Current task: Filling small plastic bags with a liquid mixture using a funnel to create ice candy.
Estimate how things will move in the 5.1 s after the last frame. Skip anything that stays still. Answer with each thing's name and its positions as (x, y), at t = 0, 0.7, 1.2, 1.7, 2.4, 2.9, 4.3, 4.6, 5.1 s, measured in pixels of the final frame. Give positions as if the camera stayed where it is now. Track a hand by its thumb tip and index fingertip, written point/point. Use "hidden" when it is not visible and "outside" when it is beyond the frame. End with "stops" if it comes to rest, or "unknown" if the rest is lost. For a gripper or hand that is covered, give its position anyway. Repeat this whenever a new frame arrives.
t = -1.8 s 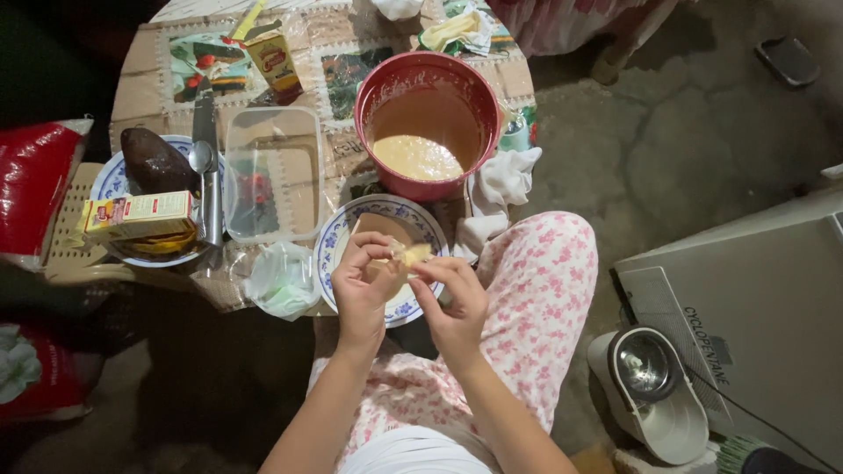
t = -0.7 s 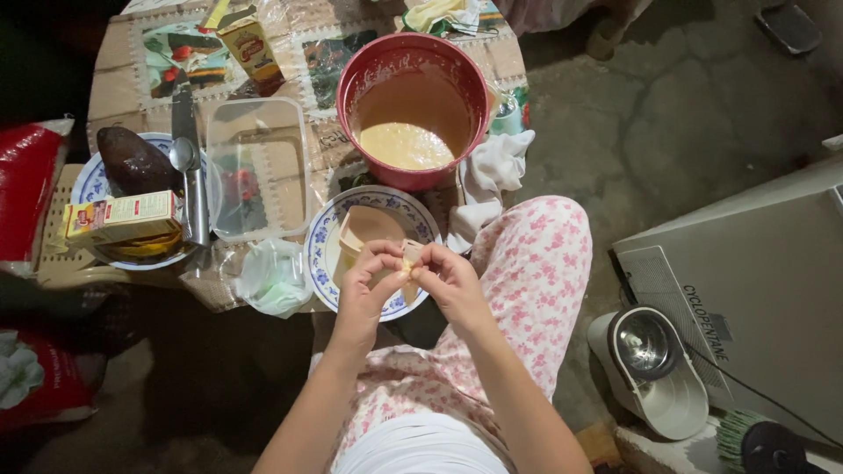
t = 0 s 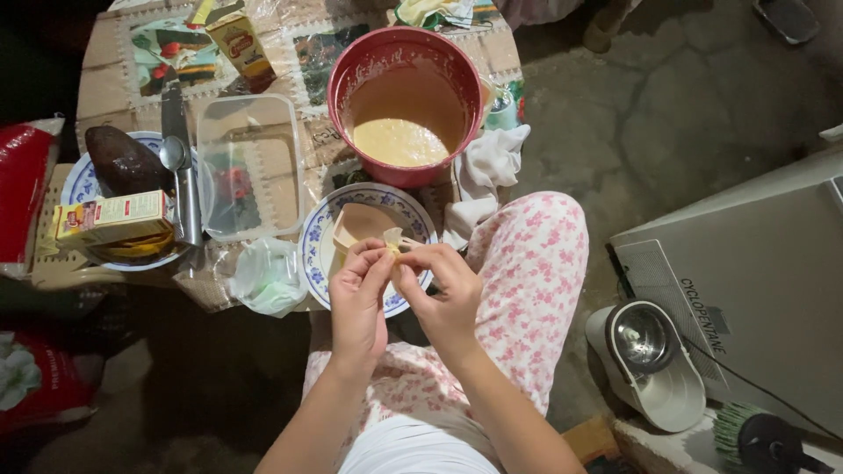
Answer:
yellow filled ice candy bag: (394, 252) (394, 250) (394, 249) (395, 249) (389, 249) (394, 245) (405, 243) (407, 246) (427, 279)
left hand: (385, 260)/(391, 258) (388, 259)/(391, 258) (393, 260)/(386, 257) (395, 259)/(390, 256) (382, 252)/(381, 252) (389, 252)/(384, 252) (399, 254)/(404, 247) (409, 261)/(409, 256) (421, 288)/(424, 302)
right hand: (400, 265)/(403, 256) (406, 264)/(407, 256) (404, 260)/(403, 253) (404, 256)/(406, 252) (388, 262)/(399, 249) (396, 257)/(403, 247) (409, 244)/(414, 240) (414, 246)/(414, 242) (447, 255)/(446, 251)

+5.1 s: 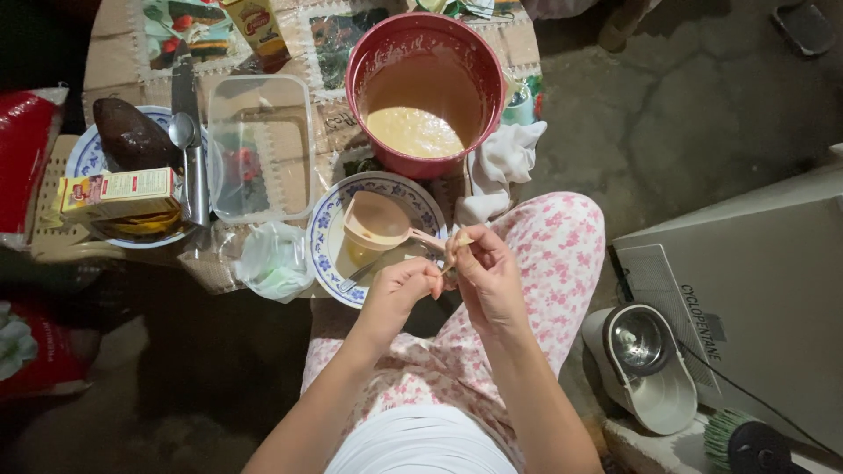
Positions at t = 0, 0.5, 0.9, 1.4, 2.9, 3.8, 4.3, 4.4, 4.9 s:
yellow filled ice candy bag: (437, 273) (417, 304) (419, 279) (415, 246) (382, 204) (279, 180) (288, 176) (291, 179) (292, 187)
left hand: (430, 281)/(432, 296) (421, 291)/(425, 307) (390, 232)/(406, 239) (369, 216)/(377, 212) (318, 193)/(323, 186) (277, 202)/(279, 194) (285, 186)/(294, 184) (296, 188)/(303, 186) (283, 200)/(303, 194)
right hand: (460, 249)/(458, 245) (450, 249)/(451, 246) (445, 247)/(435, 231) (435, 266)/(419, 254) (393, 238)/(392, 217) (356, 177)/(353, 169) (346, 181)/(343, 175) (345, 179)/(343, 174) (369, 181)/(366, 176)

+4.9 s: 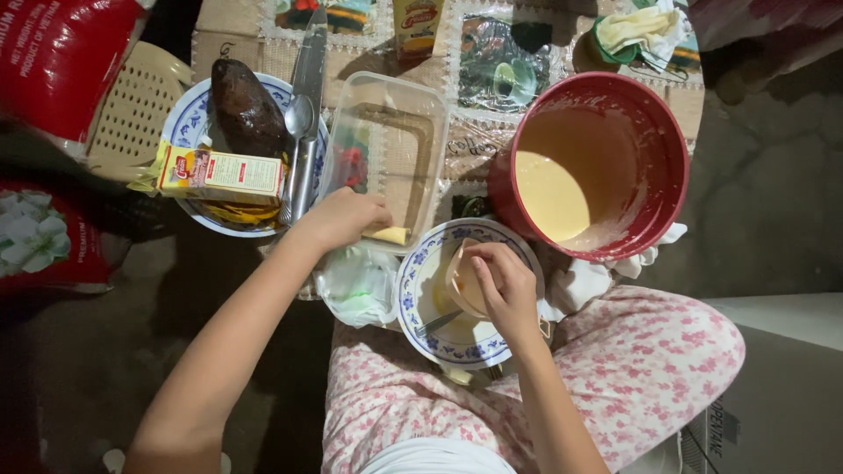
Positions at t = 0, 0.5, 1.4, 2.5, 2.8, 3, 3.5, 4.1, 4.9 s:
yellow filled ice candy bag: (386, 234) (371, 253) stops
empty clear plastic bag: hidden hidden hidden (426, 291) (474, 394) (481, 407) (535, 382) (530, 388) (527, 385)
left hand: (363, 226)/(385, 224) (324, 272)/(330, 271) (353, 262)/(348, 261) (312, 252)/(372, 241) (416, 282)/(423, 261) (446, 298)/(449, 268) (532, 352)/(528, 336) (549, 364)/(542, 344) (538, 362)/(541, 338)
right hand: (476, 261)/(473, 253) (561, 303)/(557, 304) (435, 356)/(434, 345) (436, 296)/(432, 305) (474, 367)/(472, 365) (481, 378)/(478, 378) (527, 409)/(553, 360) (530, 389)/(528, 389) (535, 381)/(516, 377)

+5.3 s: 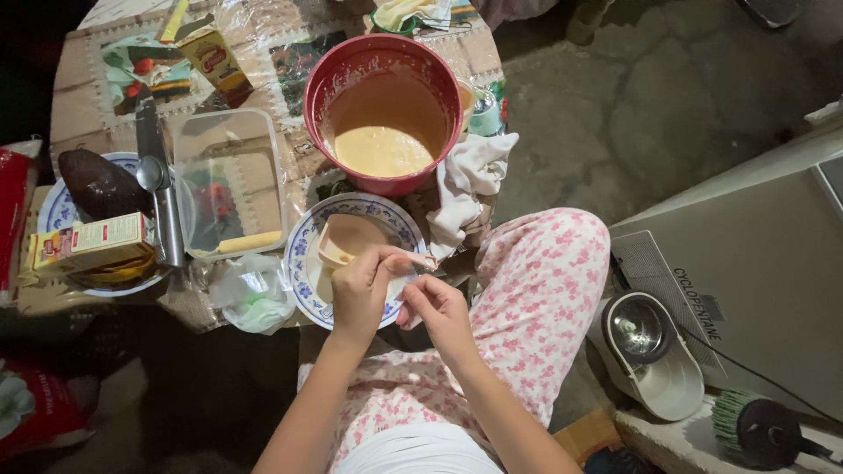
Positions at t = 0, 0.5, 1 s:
empty clear plastic bag: (403, 295) (402, 312) (399, 313)
left hand: (393, 257)/(398, 256) (387, 255)/(378, 229) (400, 264)/(396, 255)

